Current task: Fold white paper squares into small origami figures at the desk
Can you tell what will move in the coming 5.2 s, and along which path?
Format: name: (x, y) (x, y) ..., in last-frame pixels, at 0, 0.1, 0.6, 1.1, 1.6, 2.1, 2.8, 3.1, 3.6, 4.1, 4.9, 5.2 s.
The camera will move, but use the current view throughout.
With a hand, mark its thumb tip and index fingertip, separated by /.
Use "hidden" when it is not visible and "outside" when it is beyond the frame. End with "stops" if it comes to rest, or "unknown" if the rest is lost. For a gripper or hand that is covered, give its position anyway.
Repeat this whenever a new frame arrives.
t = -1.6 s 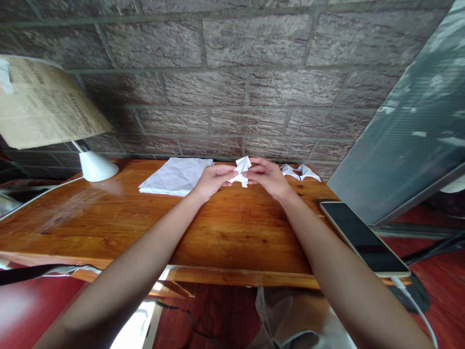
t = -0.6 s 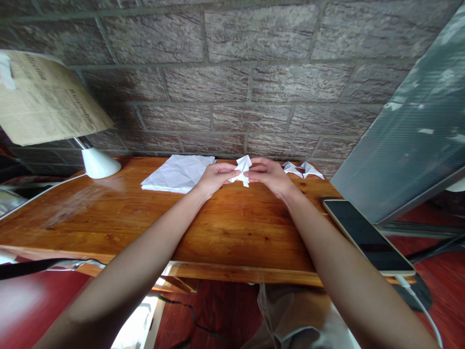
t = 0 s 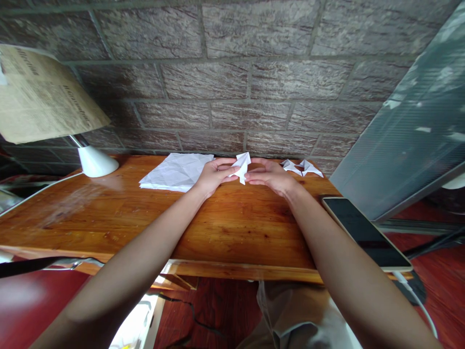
white folded origami figure: (242, 167) (242, 165) (242, 165) (242, 168) (246, 161) (247, 158) (243, 170) (243, 170) (241, 170) (237, 172) stops
left hand: (243, 169)/(238, 161) (245, 171)/(240, 162) (245, 171)/(242, 162) (248, 173)/(244, 164) (244, 170)/(238, 155) (243, 166)/(236, 155) (242, 162)/(238, 160) (236, 159)/(235, 158) (236, 159)/(237, 156) (236, 159)/(238, 159) (241, 162)/(241, 160) (240, 161)/(240, 161)
right hand: (245, 176)/(247, 162) (245, 176)/(248, 162) (243, 175)/(247, 166) (243, 179)/(246, 170) (245, 167)/(254, 162) (241, 167)/(250, 160) (249, 161)/(251, 158) (251, 160)/(260, 157) (248, 161)/(256, 160) (242, 166)/(241, 162) stops

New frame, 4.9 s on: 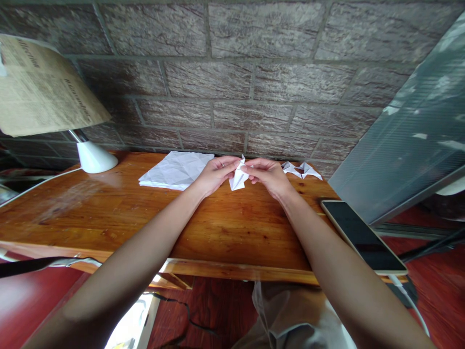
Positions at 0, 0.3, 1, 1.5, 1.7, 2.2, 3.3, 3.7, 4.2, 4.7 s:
white folded origami figure: (238, 175) (237, 175) (240, 173) (241, 169) (240, 169) (242, 168) (243, 169) (244, 169) (243, 167) (244, 160)
left hand: (243, 163)/(242, 161) (242, 161)/(241, 162) (244, 164)/(241, 165) (243, 167)/(240, 161) (241, 165)/(238, 159) (243, 166)/(239, 163) (244, 163)/(241, 164) (245, 172)/(243, 163) (245, 169)/(242, 163) (244, 167)/(239, 166)
right hand: (242, 169)/(244, 166) (241, 169)/(243, 166) (242, 167)/(243, 166) (244, 169)/(246, 160) (245, 170)/(246, 157) (245, 169)/(248, 162) (248, 164)/(248, 160) (248, 161)/(249, 159) stops

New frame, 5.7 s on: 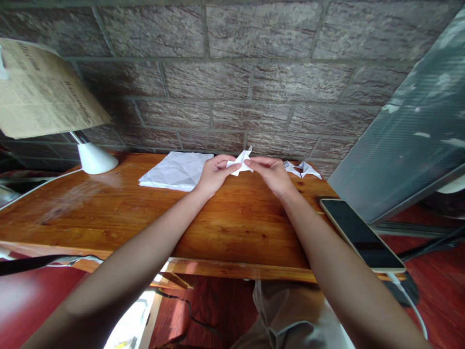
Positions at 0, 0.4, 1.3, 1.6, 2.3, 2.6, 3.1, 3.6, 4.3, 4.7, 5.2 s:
white folded origami figure: (241, 163) (241, 166) (241, 167) (240, 166) (238, 166) (239, 168) (239, 172) (236, 174) (237, 176) (238, 174) (244, 169)
left hand: (243, 165)/(237, 161) (242, 166)/(236, 162) (243, 167)/(239, 160) (245, 167)/(239, 161) (244, 167)/(238, 162) (242, 167)/(238, 163) (243, 164)/(239, 164) (241, 162)/(240, 166) (240, 165)/(241, 167) (242, 165)/(238, 167) (244, 172)/(247, 161)
right hand: (244, 163)/(244, 160) (247, 160)/(246, 168) (245, 163)/(246, 168) (244, 163)/(246, 167) (243, 165)/(244, 169) (242, 165)/(245, 171) (239, 172)/(242, 175) (241, 167)/(241, 169) (240, 169)/(242, 169) (237, 169)/(242, 169) (246, 162)/(249, 162)

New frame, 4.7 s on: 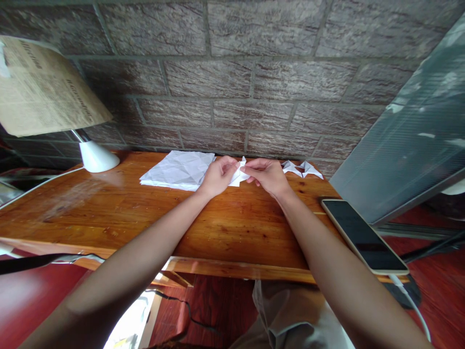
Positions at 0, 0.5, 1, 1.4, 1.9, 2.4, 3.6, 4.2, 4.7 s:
white folded origami figure: (239, 174) (246, 169) (245, 169) (237, 156) (240, 159) (243, 164) (237, 158) stops
left hand: (244, 164)/(239, 166) (245, 171)/(248, 161) (248, 172)/(245, 168) (238, 158)/(234, 156) (241, 161)/(238, 159) (243, 164)/(240, 164) (243, 165)/(236, 166) (242, 162)/(235, 163) (242, 162)/(239, 160)
right hand: (238, 168)/(244, 168) (248, 161)/(251, 161) (244, 164)/(249, 164) (244, 159)/(249, 165) (244, 163)/(243, 163) (243, 161)/(248, 168) (239, 171)/(242, 167) stops

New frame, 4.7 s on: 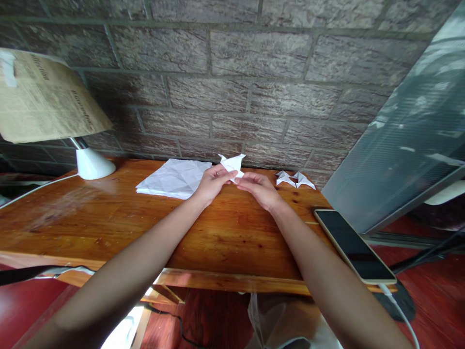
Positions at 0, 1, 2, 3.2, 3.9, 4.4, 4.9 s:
white folded origami figure: (232, 166) (241, 177) (238, 182) (232, 174) (236, 182) (240, 183) (241, 185)
left hand: (239, 173)/(236, 171) (243, 174)/(241, 176) (242, 174)/(238, 180) (237, 168)/(233, 173) (238, 173)/(236, 167) (241, 175)/(239, 175) (241, 177)/(239, 176)
right hand: (236, 179)/(237, 175) (244, 172)/(242, 175) (241, 175)/(241, 178) stops

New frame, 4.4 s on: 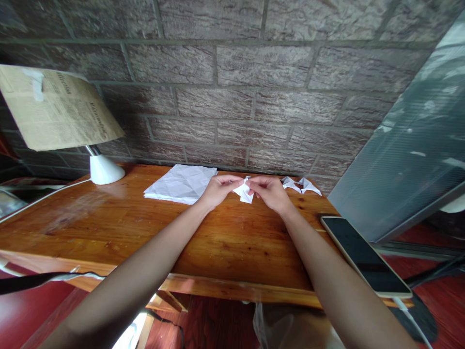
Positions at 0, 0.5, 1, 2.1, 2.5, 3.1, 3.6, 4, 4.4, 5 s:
white folded origami figure: (244, 190) (246, 192) (247, 192) (244, 188) (245, 190) (238, 174) (243, 177) (243, 177) (243, 178) (242, 181)
left hand: (245, 182)/(244, 181) (246, 185)/(244, 183) (246, 188)/(243, 185) (242, 182)/(241, 184) (245, 185)/(240, 191) (239, 174)/(233, 181) (243, 183)/(233, 181) (244, 181)/(235, 180) (244, 180)/(239, 182) (238, 173)/(238, 177)
right hand: (245, 182)/(245, 188) (245, 184)/(246, 189) (246, 185)/(245, 189) (247, 182)/(242, 187) (247, 182)/(241, 184) (248, 177)/(255, 165) (248, 183)/(251, 180) (247, 185)/(246, 182) stops

